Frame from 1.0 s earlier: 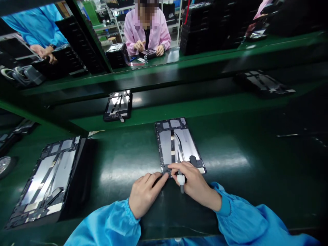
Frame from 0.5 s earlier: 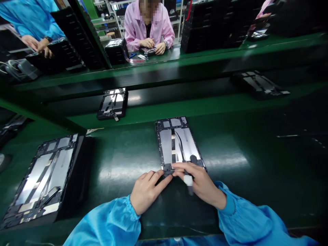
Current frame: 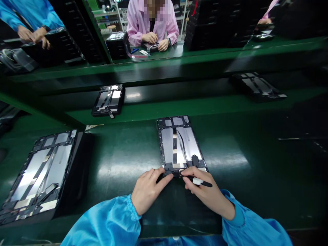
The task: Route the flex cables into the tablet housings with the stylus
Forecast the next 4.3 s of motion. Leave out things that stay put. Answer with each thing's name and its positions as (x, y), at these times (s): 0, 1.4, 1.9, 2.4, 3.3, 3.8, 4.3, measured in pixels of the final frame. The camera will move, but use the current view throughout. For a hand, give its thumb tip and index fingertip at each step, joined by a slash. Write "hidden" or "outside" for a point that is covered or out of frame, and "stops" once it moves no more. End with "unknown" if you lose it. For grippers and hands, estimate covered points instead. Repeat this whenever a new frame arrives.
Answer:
black stylus with white tape: (199, 182) (196, 195) (186, 153) (183, 153) (197, 158) (198, 157) (204, 157)
left hand: (163, 180)/(172, 174) (173, 217)/(182, 215) (163, 185)/(169, 180) (161, 182)/(168, 176) (162, 181)/(170, 175) (162, 182)/(172, 174) (164, 179)/(175, 173)
right hand: (184, 176)/(182, 177) (183, 201)/(187, 205) (173, 161)/(179, 161) (171, 161)/(176, 161) (184, 161)/(187, 166) (183, 161)/(188, 165) (191, 155)/(194, 161)

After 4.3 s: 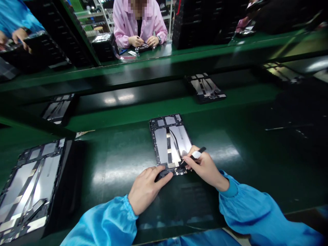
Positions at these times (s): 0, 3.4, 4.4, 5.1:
black stylus with white tape: (197, 154) hidden (191, 180) (188, 177)
left hand: (160, 180)/(171, 173) (141, 117)/(139, 108) (161, 168)/(164, 168) (169, 172)/(167, 174)

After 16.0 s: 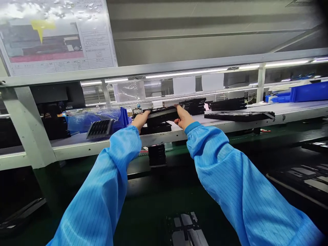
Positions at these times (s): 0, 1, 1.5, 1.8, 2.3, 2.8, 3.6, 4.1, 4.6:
black stylus with white tape: hidden hidden hidden (207, 131) outside outside outside outside outside
open tablet housing with flex cables: (162, 114) (130, 110) (111, 111) (128, 143) outside outside outside outside outside
stack of black housings with foam padding: (156, 127) (177, 117) (152, 126) (153, 127) stops
left hand: (151, 109)/(149, 114) (119, 118)/(116, 111) (94, 122)/(91, 111) (88, 167)/(88, 146) outside outside outside outside outside
right hand: (174, 106)/(177, 109) (192, 109)/(194, 112) (162, 116)/(165, 120) (188, 129)/(183, 138) outside outside outside outside outside

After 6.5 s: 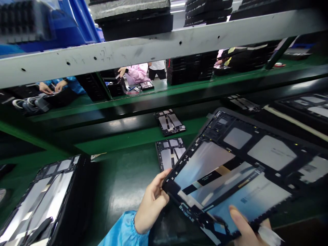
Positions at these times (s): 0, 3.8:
open tablet housing with flex cables: (172, 154) (145, 138)
open tablet housing with flex cables: (238, 178) (180, 171)
left hand: (172, 195)/(171, 170) (129, 142)/(130, 141)

